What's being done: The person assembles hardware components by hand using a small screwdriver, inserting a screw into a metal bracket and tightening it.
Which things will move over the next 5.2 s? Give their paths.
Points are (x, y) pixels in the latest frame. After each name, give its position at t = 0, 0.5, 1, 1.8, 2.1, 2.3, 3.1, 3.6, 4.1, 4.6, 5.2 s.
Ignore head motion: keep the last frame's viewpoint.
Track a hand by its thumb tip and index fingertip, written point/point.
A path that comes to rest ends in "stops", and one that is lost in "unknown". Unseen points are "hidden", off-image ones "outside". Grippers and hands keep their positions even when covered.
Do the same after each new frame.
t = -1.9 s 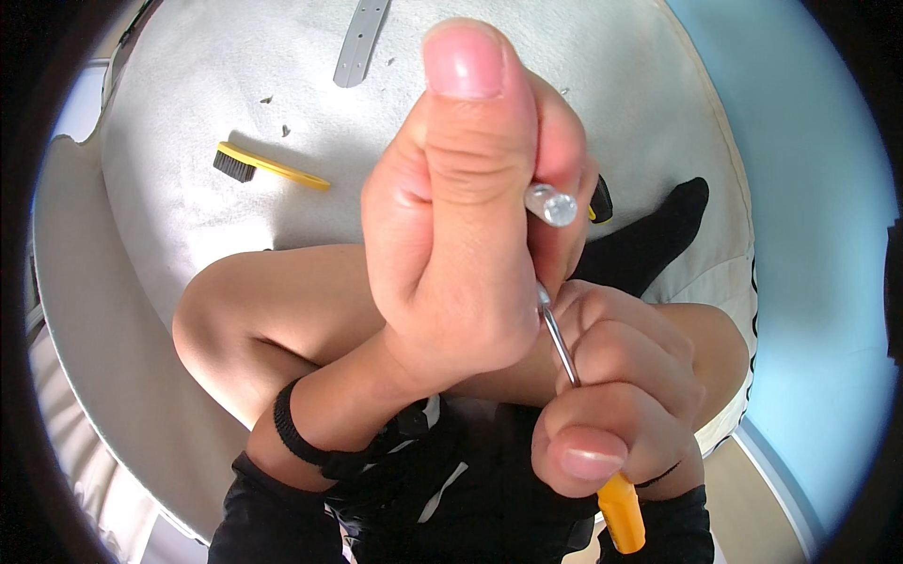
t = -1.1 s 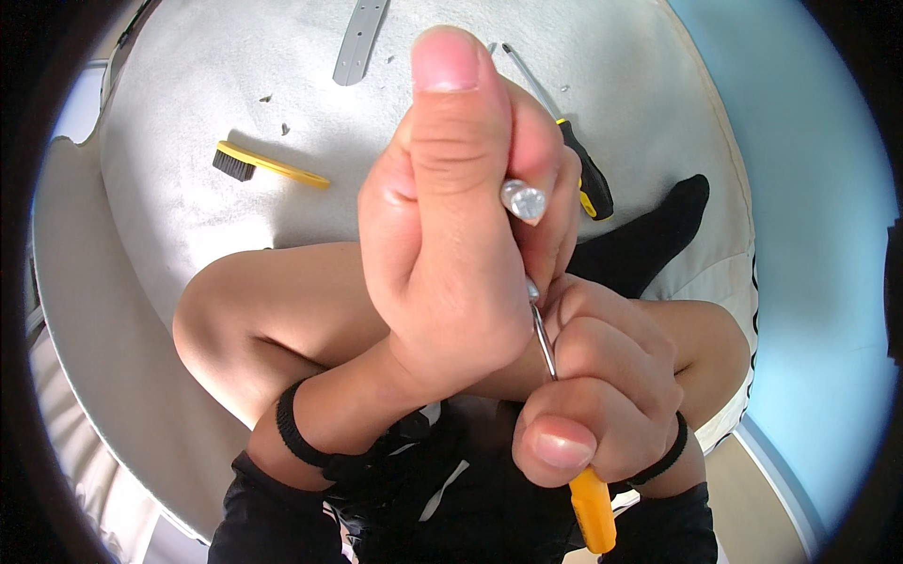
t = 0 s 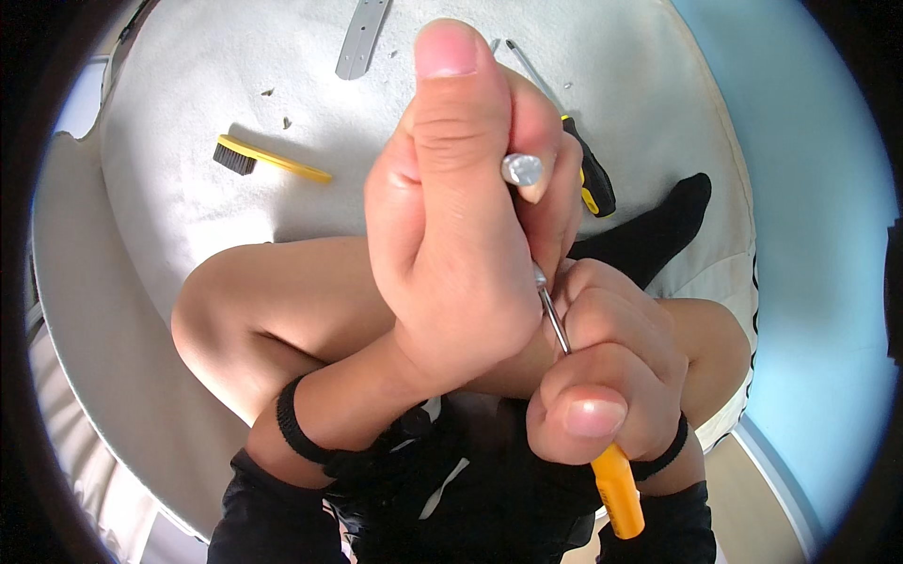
curved metal hook: (522, 209) (524, 214) (509, 229) (497, 218) (494, 221) (501, 230) (487, 239) (485, 239) (493, 198) stops
left hand: (425, 22)/(516, 170) (420, 15)/(515, 176) (397, 27)/(480, 190) (390, 31)/(470, 193) (384, 24)/(467, 192) (371, 29)/(469, 197) (342, 45)/(452, 207) (355, 54)/(452, 207) (412, 42)/(499, 161) (416, 23)/(494, 154) (420, 14)/(494, 154)
right hand: (519, 395)/(553, 383) (575, 487)/(559, 398) (519, 434)/(549, 393) (497, 389)/(548, 385) (502, 409)/(544, 386) (538, 423)/(556, 386) (541, 420)/(545, 388) (486, 415)/(531, 396) (540, 472)/(541, 386) (535, 477)/(543, 390) (538, 475)/(541, 379)

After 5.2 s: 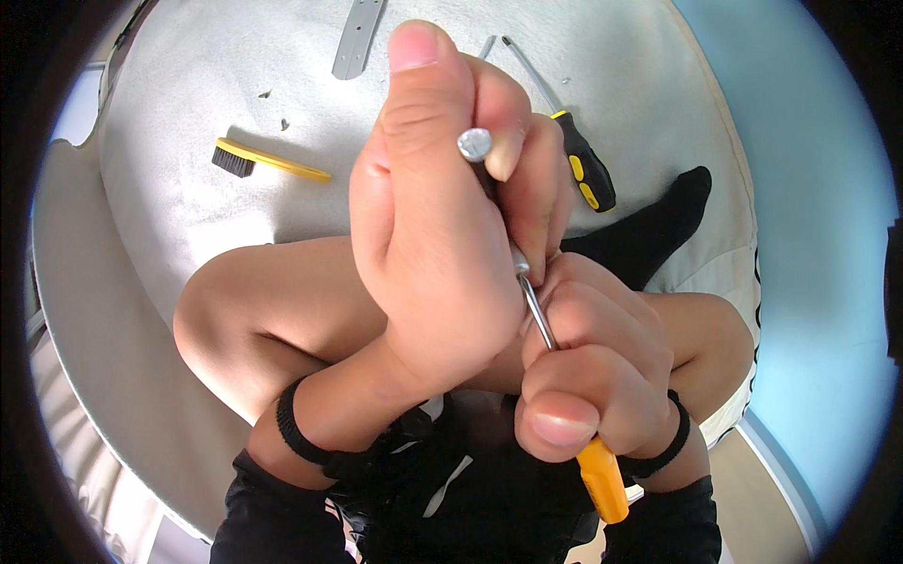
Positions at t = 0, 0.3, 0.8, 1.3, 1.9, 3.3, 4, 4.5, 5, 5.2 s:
small yellow-handled screwdriver: (580, 415) (581, 415) (614, 392) (625, 323) (633, 335) (732, 165) (716, 154) (746, 201) (758, 204) (760, 205)
curved metal hook: (492, 190) (496, 192) (494, 194) (485, 197) (497, 193) (535, 125) (539, 130) (544, 148) (592, 177) (607, 177)
left hand: (411, 11)/(489, 149) (410, 6)/(496, 153) (397, 17)/(486, 165) (322, 26)/(461, 146) (340, 32)/(467, 151) (468, 55)/(527, 108) (501, 51)/(537, 110) (544, 83)/(539, 148) (584, 122)/(572, 200) (603, 134)/(583, 202)
right hand: (539, 474)/(542, 376) (540, 476)/(546, 375) (526, 398)/(571, 374) (513, 280)/(581, 291) (526, 275)/(591, 307) (810, 152)/(759, 152) (788, 132)/(748, 180) (839, 211)/(778, 230) (854, 220)/(800, 240) (860, 218)/(804, 242)

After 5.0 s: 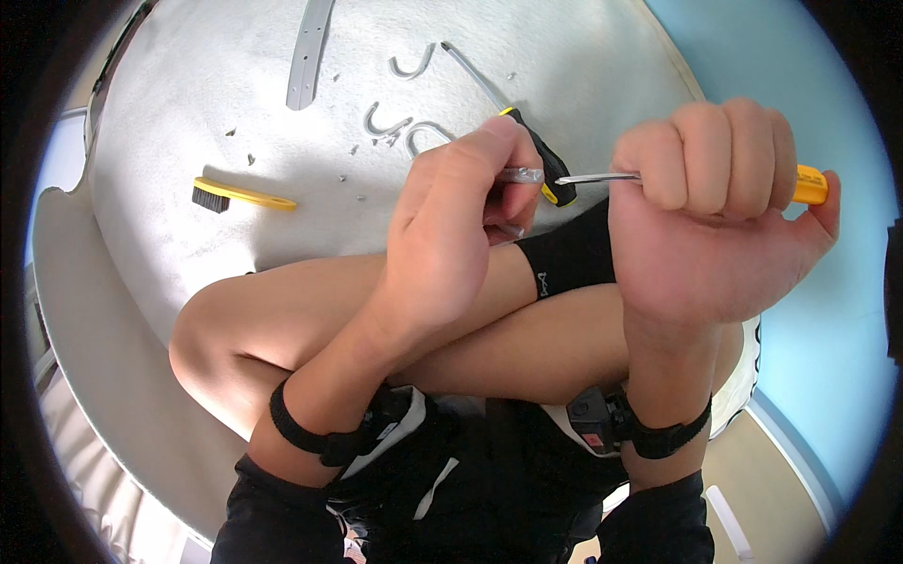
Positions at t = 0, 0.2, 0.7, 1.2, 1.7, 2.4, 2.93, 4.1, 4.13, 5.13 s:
small yellow-handled screwdriver: (713, 179) (712, 180) (709, 177) (716, 195) (709, 183) (683, 181) (677, 180) (669, 195) (675, 201) (668, 276)
curved metal hook: (511, 179) (525, 177) (538, 186) (541, 195) (510, 205) (473, 217) hidden hidden hidden (491, 247)
left hand: (492, 123)/(494, 206) (514, 131)/(504, 207) (527, 141)/(517, 214) (527, 148)/(521, 230) (546, 153)/(553, 243) (520, 170)/(501, 238) (520, 194)/(489, 250) (546, 199)/(512, 280) (532, 175)/(503, 266) (430, 76)/(474, 203)
right hand: (839, 183)/(770, 216) (844, 179)/(773, 217) (838, 176)/(771, 215) (849, 205)/(759, 236) (836, 182)/(764, 221) (811, 172)/(721, 217) (791, 141)/(712, 212) (762, 126)/(727, 209) (775, 134)/(735, 215) (843, 317)/(705, 320)

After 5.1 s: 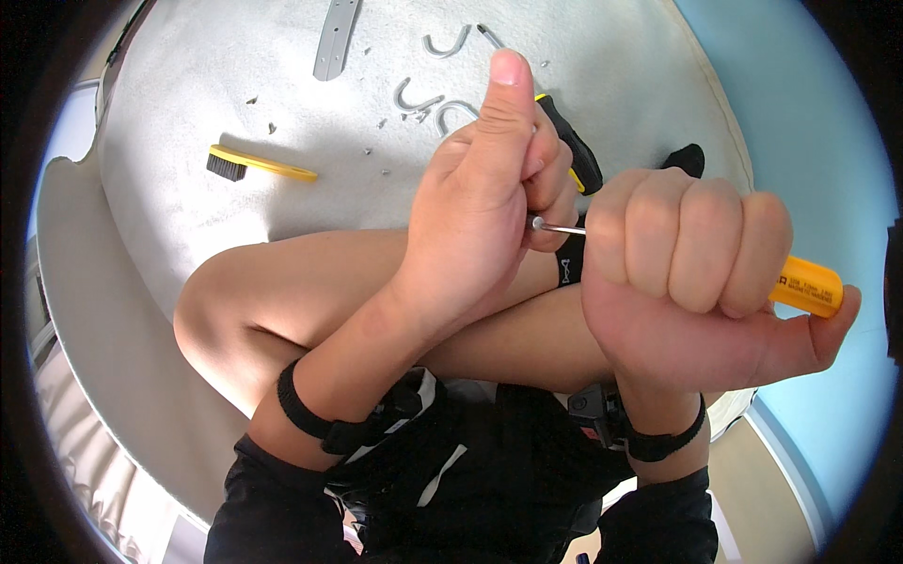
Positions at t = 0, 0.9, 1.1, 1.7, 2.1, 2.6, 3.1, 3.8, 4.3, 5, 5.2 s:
small yellow-handled screwdriver: (705, 258) (708, 253) (699, 246) (567, 331) (551, 359) (550, 373) (492, 389) (481, 381) (473, 388) (477, 389) (490, 388)
curved metal hook: (535, 220) (531, 217) (530, 216) hidden hidden hidden hidden hidden hidden (501, 157) (506, 166)
right hand: (857, 305)/(737, 302) (856, 297)/(737, 301) (851, 293)/(731, 294) (629, 503)/(558, 350) (535, 498)/(532, 370) (532, 507)/(532, 381) (459, 529)/(482, 404) (448, 451)/(472, 392) (437, 520)/(468, 400) (438, 516)/(468, 401) (436, 504)/(480, 405)

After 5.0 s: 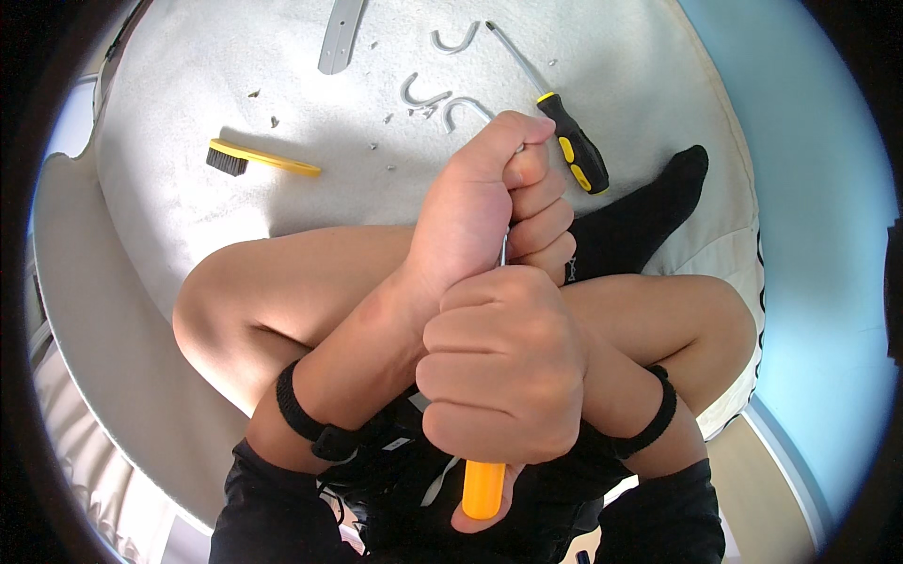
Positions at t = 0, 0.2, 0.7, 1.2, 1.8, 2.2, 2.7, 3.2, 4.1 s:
left hand: (542, 117)/(479, 189) (541, 128)/(487, 200) (545, 108)/(491, 190) (549, 115)/(497, 196) (550, 120)/(501, 198) (542, 117)/(494, 196) (541, 118)/(490, 195) (533, 125)/(504, 193) (526, 124)/(502, 193)
right hand: (454, 519)/(483, 401) (455, 507)/(496, 404) (427, 464)/(491, 417) (419, 471)/(486, 421) (423, 470)/(488, 423) (448, 463)/(477, 424) (474, 446)/(481, 416) (448, 522)/(479, 401) (454, 477)/(511, 396)

